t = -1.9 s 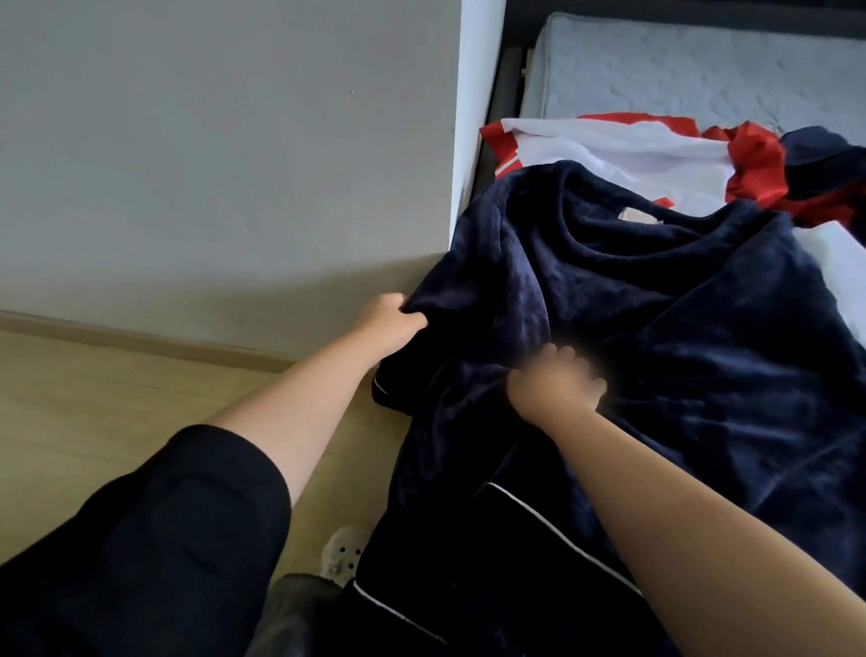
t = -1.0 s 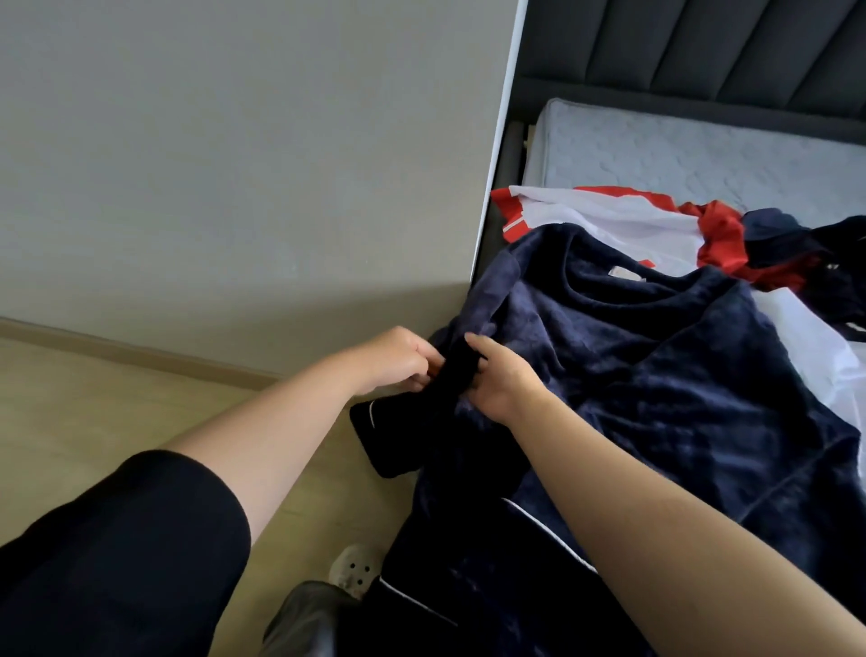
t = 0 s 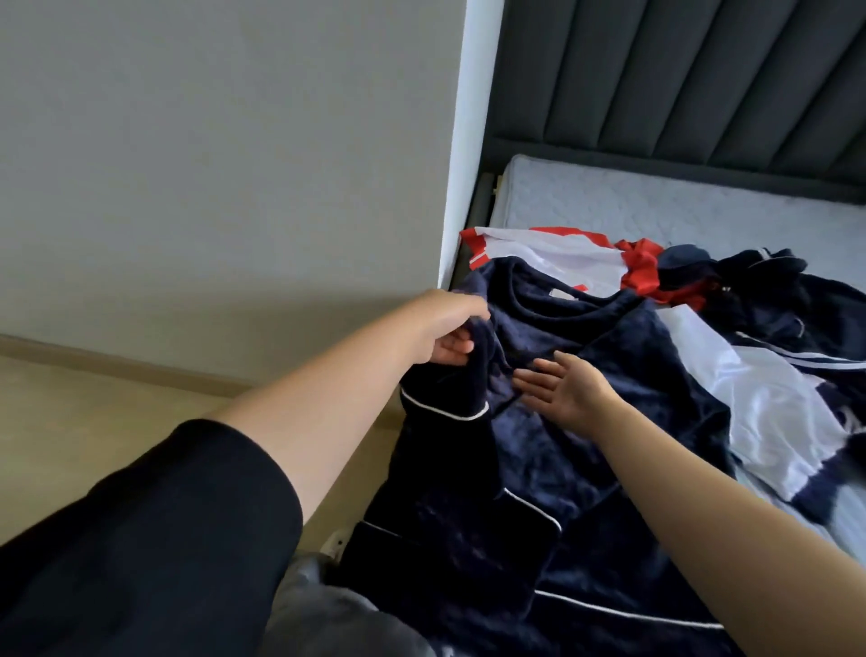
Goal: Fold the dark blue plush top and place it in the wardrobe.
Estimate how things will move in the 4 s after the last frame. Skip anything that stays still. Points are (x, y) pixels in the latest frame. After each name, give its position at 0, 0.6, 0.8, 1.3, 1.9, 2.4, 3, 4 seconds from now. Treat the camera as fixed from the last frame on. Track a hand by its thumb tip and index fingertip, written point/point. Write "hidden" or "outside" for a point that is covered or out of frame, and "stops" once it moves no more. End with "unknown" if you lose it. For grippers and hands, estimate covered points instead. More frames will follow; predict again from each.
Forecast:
dark blue plush top: (555, 454) (572, 473) (570, 473) (582, 480) (577, 469) (567, 463) (559, 460) (562, 429)
left hand: (488, 317)/(483, 323) (480, 471)/(479, 446) (469, 462)/(458, 433) (476, 503)/(491, 504) (518, 474)/(533, 478) (532, 455)/(535, 457) (575, 498)/(586, 500) (461, 360)/(468, 352)
right hand: (550, 354)/(530, 362) (557, 453)/(554, 456) (584, 468)/(580, 462) (635, 538)/(642, 513) (641, 529)/(622, 517) (697, 536)/(687, 538) (670, 491)/(672, 464) (571, 369)/(566, 379)

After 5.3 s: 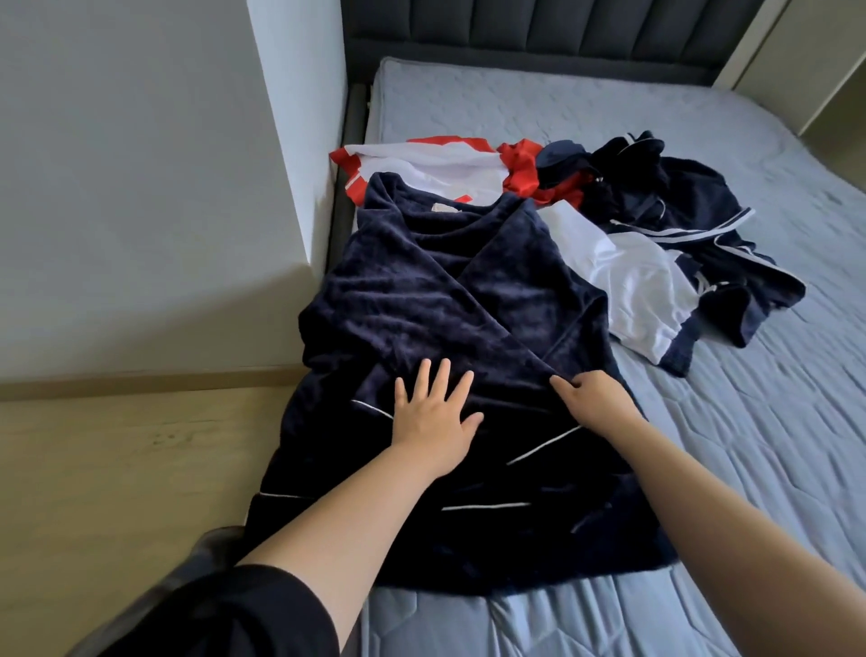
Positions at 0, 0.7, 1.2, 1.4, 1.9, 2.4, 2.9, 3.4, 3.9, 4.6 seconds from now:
dark blue plush top: (460, 379) (464, 376) (461, 377) (471, 379) (474, 380) (464, 373) (456, 343) (448, 352) (446, 356) (473, 388)
left hand: (477, 409)/(464, 365) (526, 498)/(556, 439) (395, 412)/(360, 384) (382, 412)/(359, 415) (352, 418)/(341, 364) (404, 335)/(394, 295) (405, 299)/(392, 268) (407, 300)/(394, 269) (407, 304)/(396, 272) (363, 241)/(359, 269)
right hand: (554, 377)/(577, 406) (580, 382)/(587, 410) (522, 417)/(530, 381) (468, 417)/(475, 375) (464, 425)/(470, 384) (457, 335)/(463, 319) (438, 246)/(446, 229) (451, 224)/(455, 206) (452, 232)/(456, 223) (469, 348)/(464, 334)

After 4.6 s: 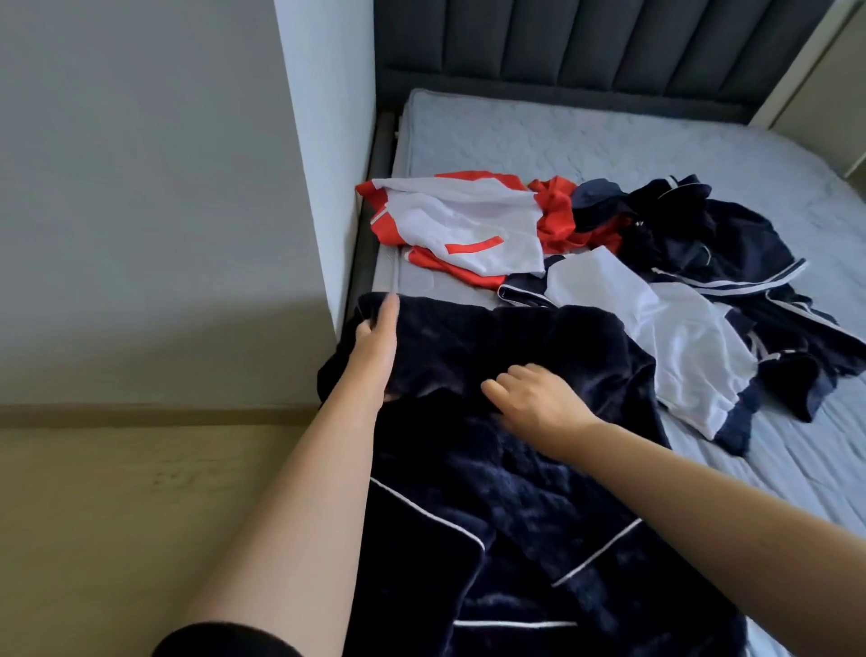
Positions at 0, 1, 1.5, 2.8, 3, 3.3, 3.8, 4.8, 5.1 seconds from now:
dark blue plush top: (507, 467) (505, 476) (500, 472) (493, 457) (489, 451) (490, 452) (501, 431) (511, 535) (511, 527)
left hand: (391, 297)/(383, 321) (396, 360)/(402, 361) (374, 345)/(398, 348) (448, 357)/(443, 314) (433, 367)/(425, 305) (406, 368)/(408, 305) (383, 293)/(379, 264) (441, 539)/(401, 537) (493, 534)/(466, 459)
right hand: (503, 418)/(498, 402) (606, 367)/(586, 370) (614, 371)/(590, 372) (523, 361)/(519, 310) (519, 355)/(496, 308) (537, 372)/(528, 348) (581, 285)/(573, 277) (627, 625)/(601, 575) (555, 552)/(566, 551)

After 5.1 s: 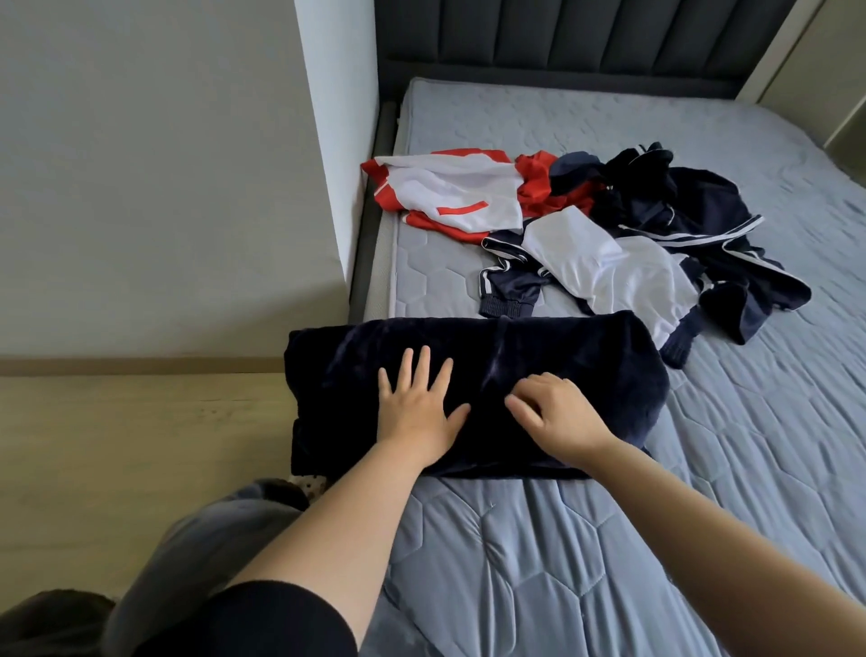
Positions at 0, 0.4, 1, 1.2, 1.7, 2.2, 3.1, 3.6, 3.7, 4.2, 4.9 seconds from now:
dark blue plush top: (476, 393) (470, 398) (473, 397) (471, 396) (483, 401) (478, 398) (429, 375) (398, 375) (405, 372) (461, 358) (472, 366)
left hand: (464, 401)/(446, 353) (448, 406)/(434, 359) (447, 408)/(434, 360) (416, 383)/(413, 348) (336, 362)/(320, 379) (333, 370)/(339, 386) (274, 318)/(249, 342) (280, 303)/(286, 318) (293, 292)/(317, 298) (440, 348)/(455, 326) (475, 367)/(470, 324)
right hand: (503, 397)/(516, 408) (554, 363)/(569, 345) (548, 352)/(573, 319) (455, 340)/(464, 307) (448, 369)/(463, 335) (448, 371)/(464, 339) (381, 340)/(401, 312) (344, 357)/(354, 335) (361, 365)/(357, 351) (539, 288)/(502, 301) (514, 335)/(509, 324)

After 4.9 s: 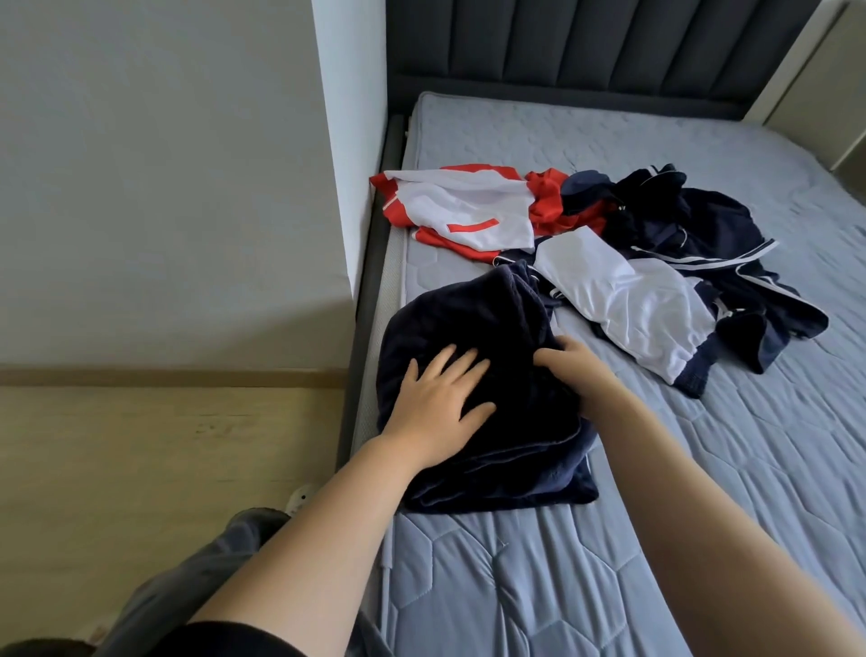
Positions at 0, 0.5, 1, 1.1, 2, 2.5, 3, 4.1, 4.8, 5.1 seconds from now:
dark blue plush top: (487, 396) (494, 406) (500, 413) (499, 413) (501, 421) (502, 419) (502, 421) (493, 421) (475, 396) (390, 326)
left hand: (491, 399)/(486, 352) (496, 385)/(483, 331) (501, 371)/(483, 330) (506, 383)/(491, 339) (513, 401)/(508, 359) (512, 403)/(508, 359) (510, 402)/(505, 359) (461, 372)/(427, 353) (407, 349)/(385, 354) (320, 277)/(280, 268)
right hand: (531, 364)/(526, 352) (561, 376)/(570, 379) (563, 378)/(559, 391) (566, 376)/(564, 382) (573, 334)/(564, 358) (587, 341)/(582, 348) (577, 356)/(574, 385) (539, 374)/(566, 401) (520, 318)/(531, 344) (417, 229)/(437, 255)

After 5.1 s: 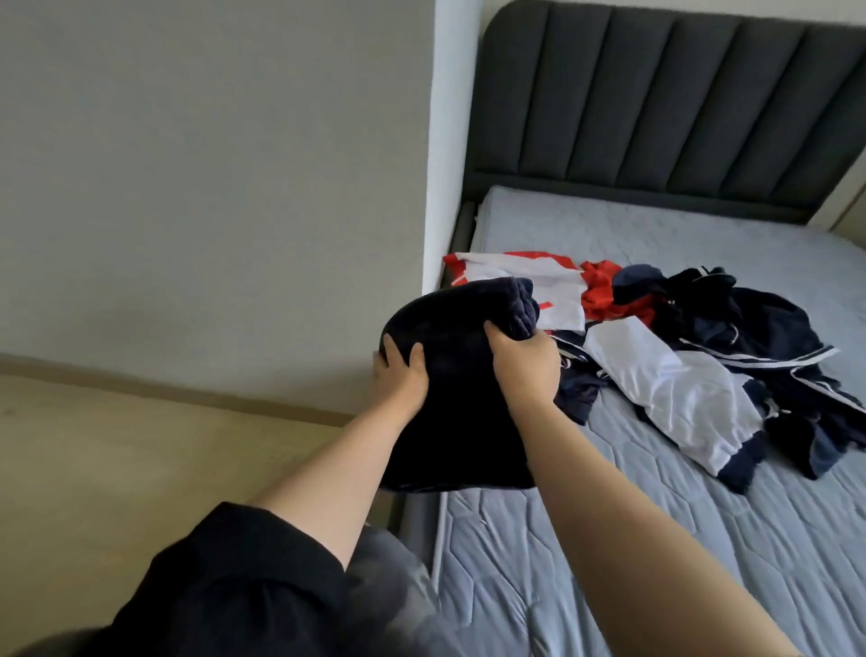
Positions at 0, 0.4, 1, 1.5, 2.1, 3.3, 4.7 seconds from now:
dark blue plush top: (460, 386) (213, 331) outside hidden hidden hidden hidden
left hand: (412, 343)/(382, 333) (154, 289)/(114, 286) outside unknown
right hand: (490, 318)/(502, 337) (213, 254)/(237, 269) outside unknown

